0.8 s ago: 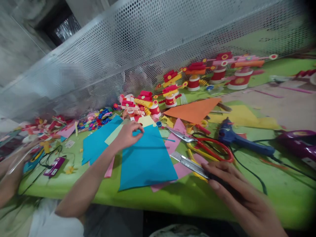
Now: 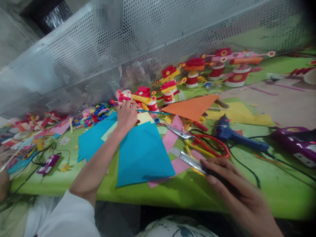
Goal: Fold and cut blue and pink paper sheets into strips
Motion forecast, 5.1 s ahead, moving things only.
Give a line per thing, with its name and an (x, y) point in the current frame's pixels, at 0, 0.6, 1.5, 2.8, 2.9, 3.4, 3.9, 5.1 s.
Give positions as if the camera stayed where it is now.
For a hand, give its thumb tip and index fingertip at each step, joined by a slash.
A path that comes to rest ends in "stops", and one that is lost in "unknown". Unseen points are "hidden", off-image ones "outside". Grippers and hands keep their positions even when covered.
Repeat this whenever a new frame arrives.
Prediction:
blue paper sheet: (142, 155) (127, 162) (122, 162) (123, 161) (123, 162) (123, 162) (130, 158) (132, 159)
black and yellow utility knife: (206, 170) (192, 160) (179, 158) stops
left hand: (136, 110)/(139, 110) (130, 192)/(132, 171) (121, 184)/(121, 185) (120, 182)/(119, 190) (120, 182)/(117, 186) (118, 187)/(130, 182) (145, 197)/(147, 177) (151, 204)/(136, 179)
right hand: (208, 178)/(200, 162) (195, 169)/(193, 154) (173, 173)/(169, 171) (169, 167)/(175, 167) (168, 167)/(175, 166) (168, 170)/(169, 169) (181, 183)/(165, 175) (179, 184)/(166, 173)

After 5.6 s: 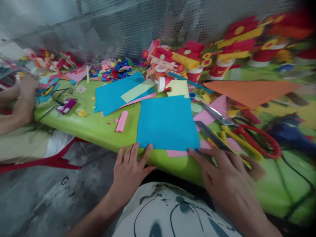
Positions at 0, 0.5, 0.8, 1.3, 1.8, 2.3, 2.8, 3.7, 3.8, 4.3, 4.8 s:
left hand: (152, 163)/(150, 144) (157, 165)/(149, 140) (146, 153)/(147, 137) (137, 143)/(141, 136) (138, 139)/(142, 138) (137, 137)/(140, 140) (139, 136)/(139, 139) (141, 134)/(138, 139) (141, 135)/(137, 138) (138, 135)/(135, 136) (137, 136)/(145, 137)
right hand: (204, 161)/(189, 150) (216, 160)/(203, 154) (223, 154)/(216, 150) (193, 148)/(187, 146) (196, 148)/(187, 146) (200, 151)/(191, 147) unknown

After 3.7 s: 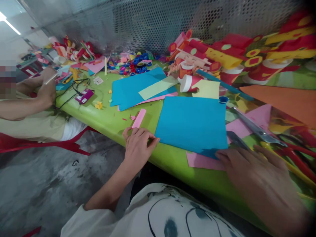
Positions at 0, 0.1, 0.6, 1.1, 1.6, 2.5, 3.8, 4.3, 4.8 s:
left hand: (157, 137)/(154, 141) (157, 137)/(153, 141) (154, 137)/(151, 138) (153, 139)/(162, 141) (154, 139)/(163, 142) (154, 139)/(163, 139) (182, 157)/(187, 148) (185, 165)/(182, 144) (161, 150)/(161, 136)
right hand: (226, 158)/(220, 159) (224, 158)/(222, 160) (222, 157)/(222, 157) (219, 153)/(220, 158) (221, 153)/(221, 159) (234, 158)/(225, 164) (222, 162)/(208, 162) (226, 164)/(198, 153) (230, 164)/(197, 153)

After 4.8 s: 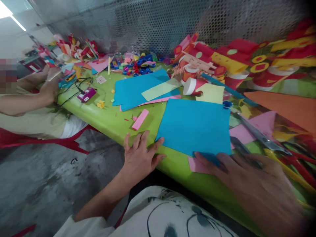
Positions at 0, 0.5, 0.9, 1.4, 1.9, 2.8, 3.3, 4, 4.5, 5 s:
left hand: (162, 152)/(163, 138) (187, 177)/(185, 149) (204, 188)/(193, 154) (201, 184)/(194, 154) (200, 183)/(195, 154) (158, 148)/(167, 139) (155, 139)/(159, 138) (157, 141)/(155, 146) (156, 143)/(154, 148) (158, 147)/(156, 143)
right hand: (233, 169)/(199, 156) (230, 167)/(204, 158) (229, 168)/(205, 156) (243, 178)/(221, 163) (256, 184)/(236, 172) (230, 166)/(216, 161) (236, 165)/(219, 161) (228, 159)/(222, 161) (222, 156)/(221, 159) (225, 157)/(222, 160)

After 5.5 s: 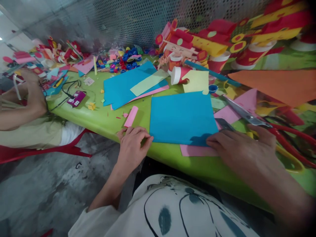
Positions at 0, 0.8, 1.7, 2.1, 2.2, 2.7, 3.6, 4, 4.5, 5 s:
left hand: (150, 136)/(149, 141) (149, 138)/(149, 143) (205, 164)/(199, 141) (202, 165)/(206, 146) (202, 165)/(204, 148) (206, 167)/(203, 144) (205, 166)/(203, 143) (183, 164)/(175, 141) (158, 153)/(154, 137) (171, 150)/(176, 137)
right hand: (213, 139)/(211, 143) (211, 139)/(212, 141) (214, 141)/(216, 144) (253, 157)/(233, 147) (232, 158)/(218, 147) (211, 159)/(214, 147) (206, 160)/(204, 146) (205, 162)/(204, 144) (203, 161)/(205, 146) (204, 157)/(203, 148)

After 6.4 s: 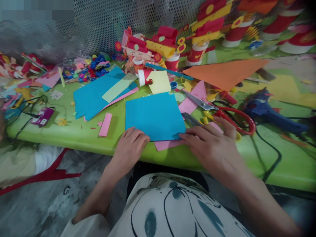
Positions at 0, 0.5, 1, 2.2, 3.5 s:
left hand: (149, 139)/(149, 141) (147, 136)/(145, 135) (134, 137)/(129, 131) (126, 138)/(134, 136) (161, 153)/(162, 135)
right hand: (188, 136)/(180, 136) (183, 129)/(182, 134) (179, 129)/(183, 132) (180, 129)/(185, 131) (162, 151)/(165, 133)

